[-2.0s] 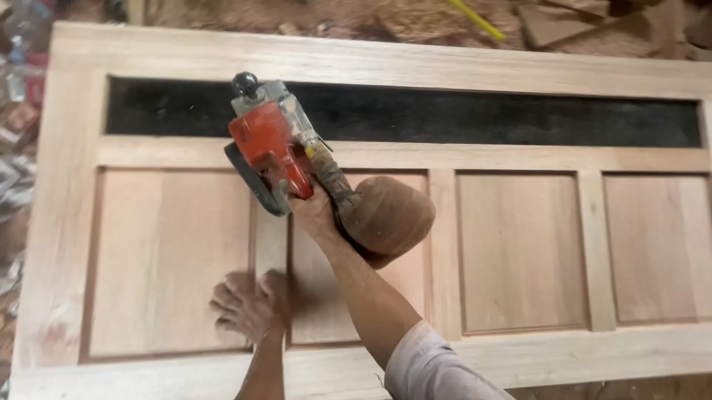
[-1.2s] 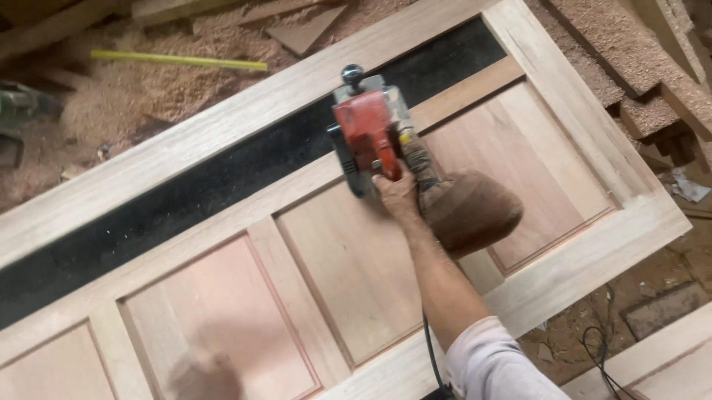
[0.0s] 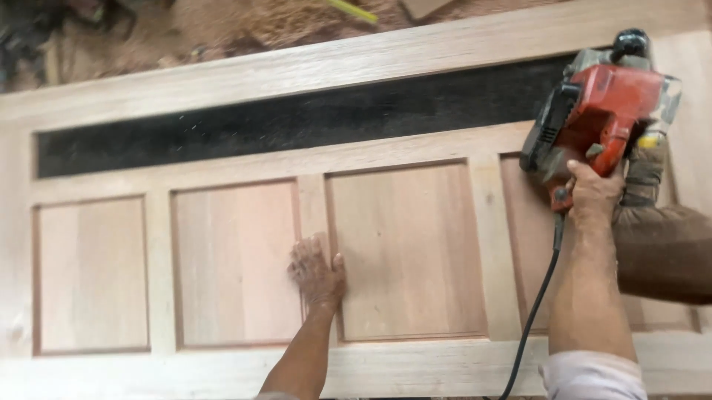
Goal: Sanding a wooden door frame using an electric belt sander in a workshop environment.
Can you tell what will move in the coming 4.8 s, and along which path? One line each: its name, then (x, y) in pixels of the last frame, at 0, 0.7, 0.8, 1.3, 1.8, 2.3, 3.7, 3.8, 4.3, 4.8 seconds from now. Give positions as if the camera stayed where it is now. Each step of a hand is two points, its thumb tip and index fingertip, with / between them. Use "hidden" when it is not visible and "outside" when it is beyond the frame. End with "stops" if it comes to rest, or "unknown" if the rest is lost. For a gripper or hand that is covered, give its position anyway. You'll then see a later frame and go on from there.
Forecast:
red belt sander with dust bag: (610, 120) (350, 163) (312, 166) (152, 176) outside outside (41, 181) (26, 188) (19, 192) (190, 172)
left hand: (337, 257)/(313, 237) (227, 287)/(209, 274) (168, 301)/(147, 294) (55, 326)/(34, 328) (61, 326)/(41, 328) (40, 323)/(38, 325) (55, 325)/(43, 328) (44, 324)/(33, 328) (35, 324)/(27, 328) (36, 324)/(26, 328)
right hand: (573, 161)/(593, 151) (346, 200)/(358, 191) (312, 203)/(322, 194) (168, 213)/(173, 202) (11, 232)/(18, 222) (6, 233)/(16, 219) (47, 216)/(56, 205) (29, 209)/(41, 202) (35, 228)/(45, 217) (193, 211)/(200, 202)

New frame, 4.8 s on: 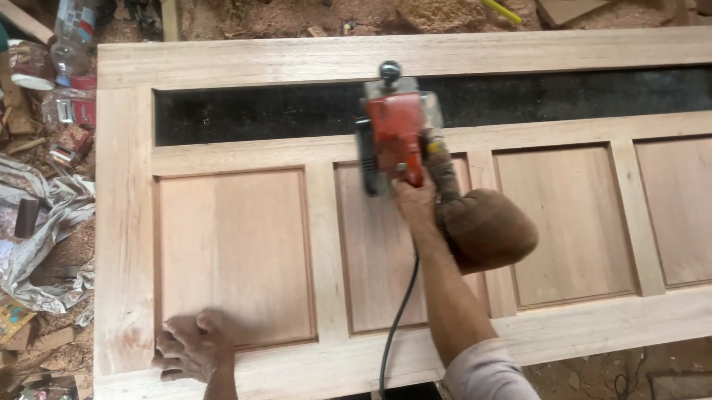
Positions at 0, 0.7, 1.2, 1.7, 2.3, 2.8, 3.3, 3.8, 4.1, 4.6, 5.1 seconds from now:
red belt sander with dust bag: (400, 138) (571, 131) (488, 159) (375, 142) (169, 146) (96, 202) (126, 330) (99, 246) (110, 138) (76, 148) (122, 282)
left hand: (197, 316)/(167, 324) (320, 284)/(287, 280) (314, 287)/(286, 283) (303, 286)/(275, 282) (138, 365)/(116, 351) outside outside (119, 315)/(73, 324) (154, 293)/(128, 298) (147, 294)/(119, 299) (102, 349)/(52, 357)
right hand: (396, 180)/(402, 170) (558, 166)/(577, 153) (498, 169)/(506, 181) (378, 187)/(389, 173) (194, 188)/(203, 182) (139, 240)/(142, 235) (162, 362)/(181, 348) (142, 258)/(155, 261) (141, 176)/(152, 169) (112, 178)/(115, 173) (161, 308)/(173, 298)

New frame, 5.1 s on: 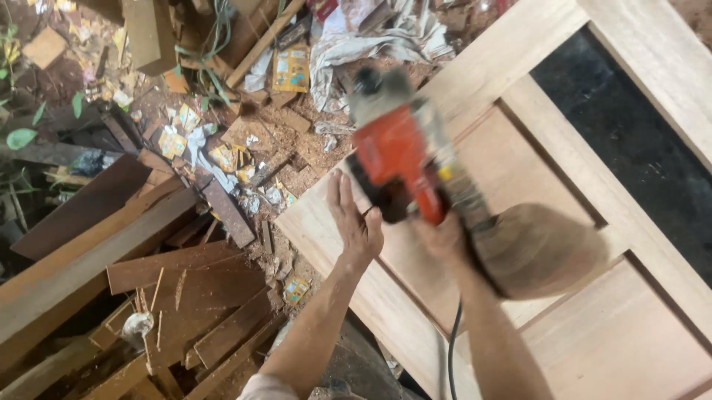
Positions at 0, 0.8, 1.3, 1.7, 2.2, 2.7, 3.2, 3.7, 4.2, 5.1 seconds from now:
red belt sander with dust bag: (406, 159) (537, 54) (559, 34) (438, 122) (455, 104) (601, 20) (502, 70) (498, 63) (623, 16) (421, 135)
left hand: (378, 211)/(346, 177) (422, 155)/(394, 132) (420, 161)/(392, 137) (387, 177)/(363, 147) (431, 181)/(400, 152) (441, 195)/(413, 164) (432, 190)/(411, 165) (417, 194)/(404, 173) (427, 188)/(413, 175) (377, 244)/(358, 222)
right hand: (410, 209)/(422, 211) (520, 117)/(530, 118) (531, 100)/(541, 102) (437, 176)/(454, 169) (458, 162)/(468, 156) (568, 81)/(577, 87) (494, 128)/(506, 128) (489, 124)/(498, 116) (589, 68)/(596, 71) (416, 192)/(431, 190)

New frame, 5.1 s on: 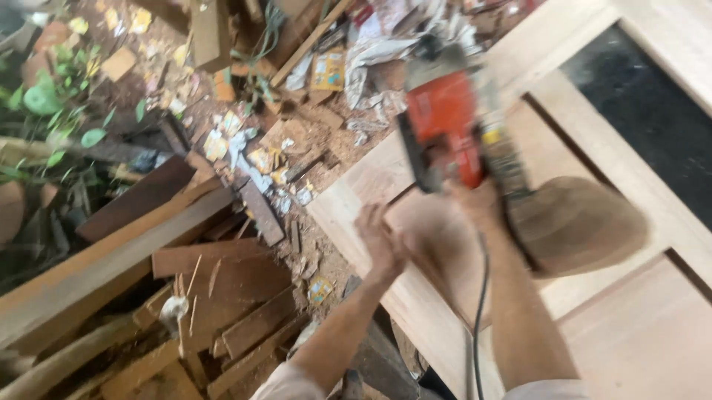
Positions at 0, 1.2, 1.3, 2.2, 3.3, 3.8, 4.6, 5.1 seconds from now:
red belt sander with dust bag: (451, 124) (575, 82) (609, 105) (691, 186) (454, 138) (511, 86) (517, 84) (535, 74)
left hand: (403, 228)/(386, 205) (425, 155)/(400, 132) (425, 152)/(402, 129) (533, 108)/(531, 76) (467, 135)/(459, 89) (531, 75)/(523, 32) (540, 71)/(531, 27) (547, 67)/(536, 22)
right hand: (444, 180)/(459, 179) (535, 129)/(555, 117) (562, 144)/(581, 138) (622, 224)/(636, 225) (442, 190)/(465, 189) (496, 143)/(522, 122) (500, 147)/(529, 130) (513, 131)/(533, 105)

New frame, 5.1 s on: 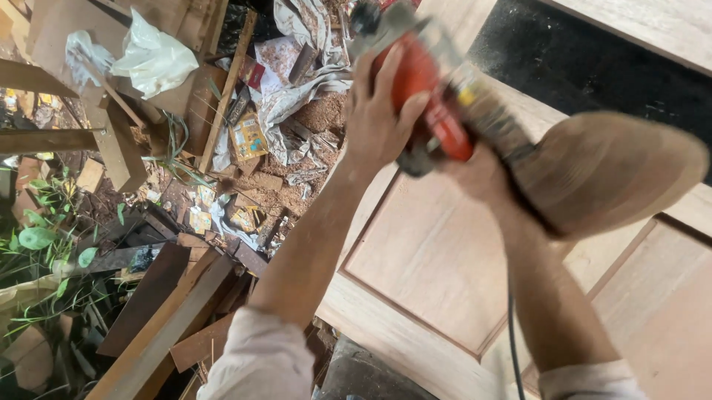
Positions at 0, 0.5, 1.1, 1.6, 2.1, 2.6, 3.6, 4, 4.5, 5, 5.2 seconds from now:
red belt sander with dust bag: (425, 94) (501, 51) (422, 101) (475, 47) (351, 190) (436, 46) (331, 202) (332, 195) (427, 16) outside outside
left hand: (426, 93)/(398, 48) (495, 23)/(471, 11) (426, 98)/(403, 52) (453, 16)/(427, 10) (344, 200)/(318, 162) (343, 107)/(317, 73) (292, 238)/(262, 209) (312, 225)/(275, 197) (376, 163)/(346, 151) (392, 160)/(349, 148) (392, 158)/(350, 149)
right hand: (426, 161)/(439, 124) (482, 116)/(494, 115) (429, 163)/(445, 135) (464, 106)/(471, 103) (364, 245)/(381, 217) (436, 104)/(449, 106) (357, 249)/(376, 239) (353, 248)/(371, 236) (420, 84)/(434, 73) (606, 40)/(622, 26) (690, 64)/(711, 48)

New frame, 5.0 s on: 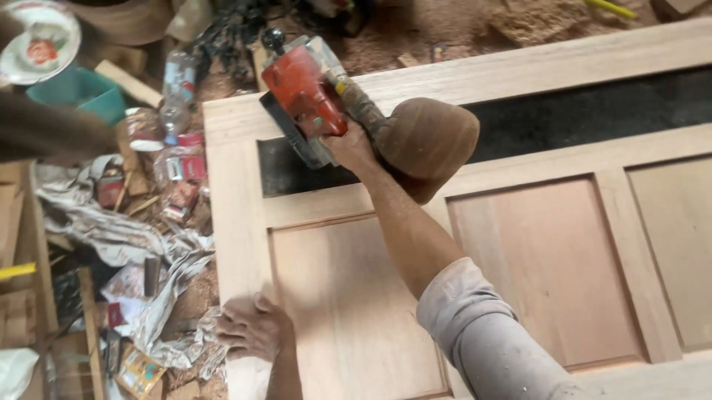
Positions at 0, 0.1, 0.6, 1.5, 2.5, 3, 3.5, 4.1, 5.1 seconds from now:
red belt sander with dust bag: (309, 98) (367, 83) (551, 62) outside (499, 77) (625, 43) outside outside (510, 55)
left hand: (256, 294)/(222, 308) (256, 292)/(225, 307) (373, 279)/(349, 275) (468, 219)/(429, 221) (474, 224)/(428, 234) unknown
right hand: (322, 137)/(327, 124) (373, 121)/(379, 106) (559, 88)/(550, 87) outside (496, 112)/(498, 102) (623, 83)/(618, 73) outside (699, 54)/outside (520, 96)/(514, 85)

